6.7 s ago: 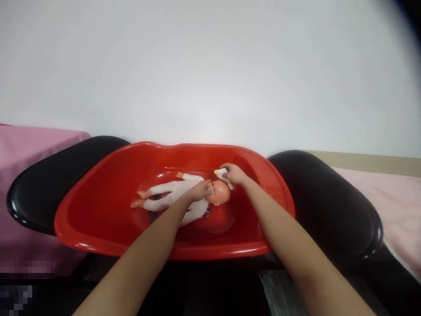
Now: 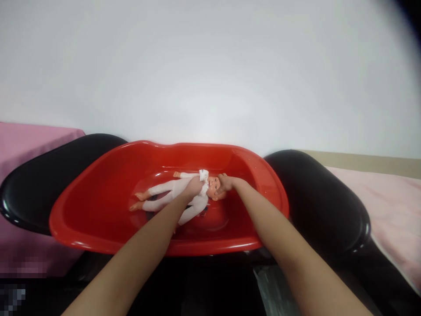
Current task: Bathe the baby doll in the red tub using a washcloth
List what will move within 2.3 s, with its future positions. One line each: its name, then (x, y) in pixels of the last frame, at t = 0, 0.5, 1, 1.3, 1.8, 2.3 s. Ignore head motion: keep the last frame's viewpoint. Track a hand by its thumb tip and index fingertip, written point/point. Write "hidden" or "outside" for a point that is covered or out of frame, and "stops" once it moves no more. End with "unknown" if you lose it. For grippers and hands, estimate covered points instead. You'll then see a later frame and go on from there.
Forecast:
small white washcloth: (204, 180) (204, 179) (188, 171) (202, 183) (169, 186) (188, 180)
left hand: (206, 183)/(208, 184) (206, 181)/(208, 181) (192, 175)/(194, 173) (196, 186)/(203, 180) (168, 192)/(173, 183) (185, 184)/(189, 177)

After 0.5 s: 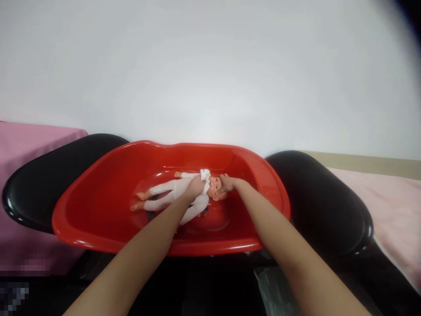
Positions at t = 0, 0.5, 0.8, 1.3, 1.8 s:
small white washcloth: (205, 179) (189, 171) (203, 183) (170, 186) (188, 180)
left hand: (207, 181)/(209, 181) (193, 175)/(195, 173) (197, 186)/(203, 180) (169, 192)/(174, 183) (186, 184)/(190, 177)

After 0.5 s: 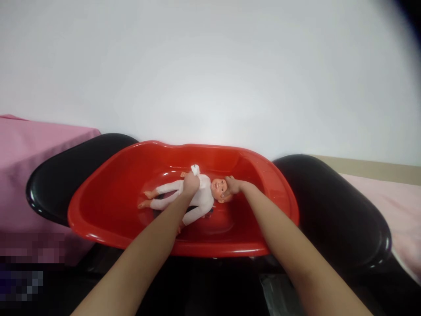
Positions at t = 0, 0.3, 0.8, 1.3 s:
small white washcloth: (195, 172) (208, 185) (176, 186) (195, 181)
left hand: (199, 176)/(201, 174) (202, 187)/(209, 181) (175, 192)/(180, 183) (193, 184)/(196, 178)

